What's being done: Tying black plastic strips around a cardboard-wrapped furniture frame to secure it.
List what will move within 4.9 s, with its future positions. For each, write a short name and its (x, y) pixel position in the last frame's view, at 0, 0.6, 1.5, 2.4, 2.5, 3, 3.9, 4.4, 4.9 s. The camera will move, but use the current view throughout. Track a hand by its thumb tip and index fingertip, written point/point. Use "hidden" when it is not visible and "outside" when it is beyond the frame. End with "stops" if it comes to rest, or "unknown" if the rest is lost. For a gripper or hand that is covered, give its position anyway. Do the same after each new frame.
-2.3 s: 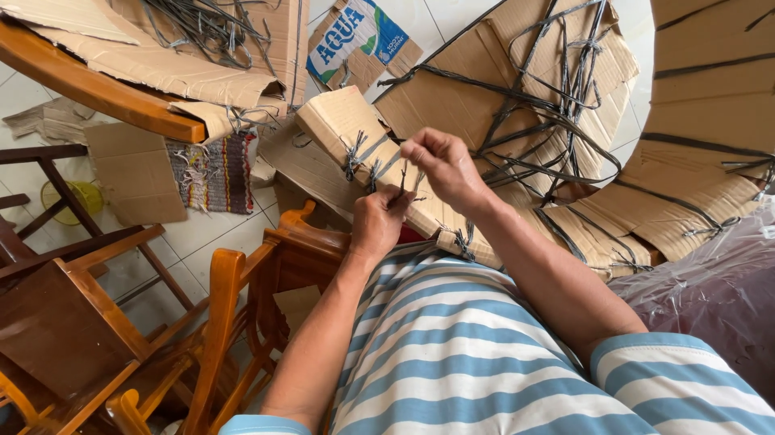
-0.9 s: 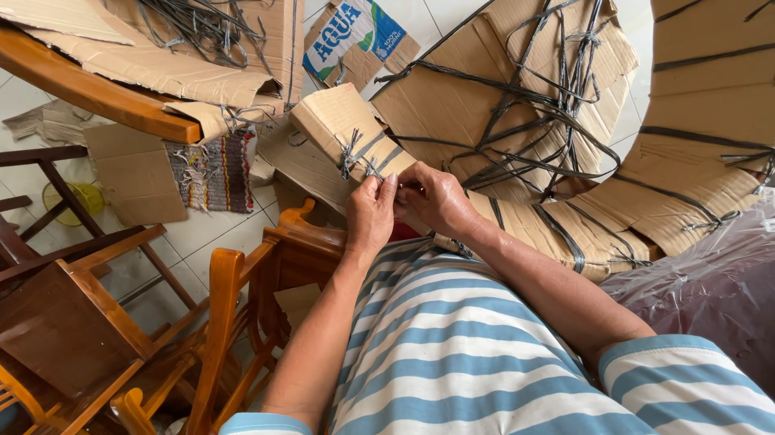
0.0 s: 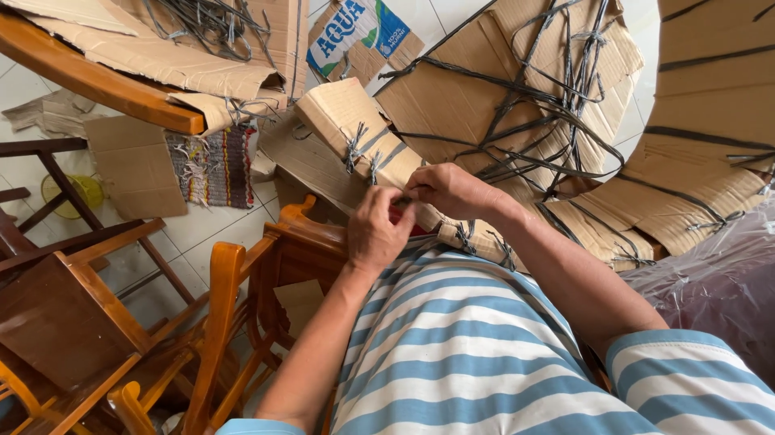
black plastic tie strip: (406, 195) (402, 195) (402, 196) (402, 192) (408, 186) (401, 180) stops
left hand: (417, 206)/(401, 199) (402, 204)/(401, 204) (390, 219)/(384, 230) (414, 192)/(416, 187) (415, 192)/(415, 191) (403, 180)/(403, 183) (400, 191)/(399, 181) (400, 190)/(401, 184) (400, 182)/(401, 184)
right hand: (410, 196)/(409, 197) (403, 192)/(410, 190) (417, 175)/(421, 174) (411, 173)/(414, 179) (412, 159)/(409, 154) (408, 179)/(413, 182) (404, 185)/(404, 184) (404, 179)/(407, 176) (406, 179)/(405, 176)

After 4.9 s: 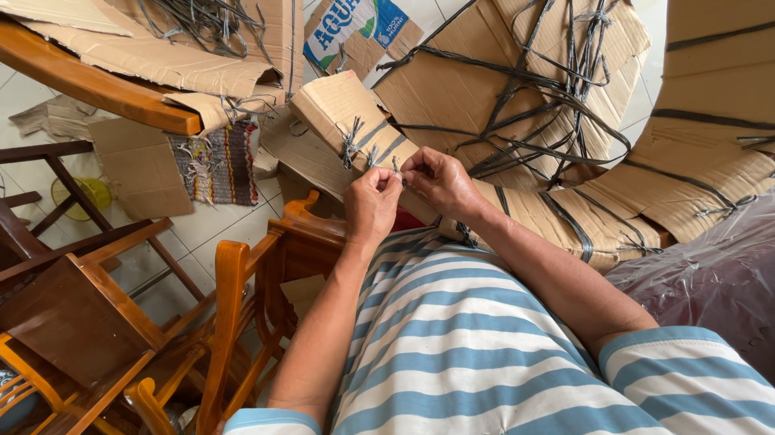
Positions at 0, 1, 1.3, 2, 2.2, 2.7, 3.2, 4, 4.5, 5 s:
left hand: (398, 177)/(399, 179) (397, 194)/(386, 165) (391, 188)/(386, 170) (397, 188)/(397, 188) (396, 190)/(394, 194) (388, 196)/(388, 201) (387, 193)/(392, 186) (394, 187)/(392, 188) (405, 186)/(399, 185) (405, 191)/(398, 190)
right hand: (403, 174)/(403, 171) (404, 186)/(398, 179) (401, 184)/(401, 182) (404, 184)/(405, 188) (401, 182)/(405, 183) (408, 175)/(410, 177) (413, 179)/(414, 182) (414, 181)/(414, 183) (415, 179)/(417, 180) (417, 172)/(418, 175)

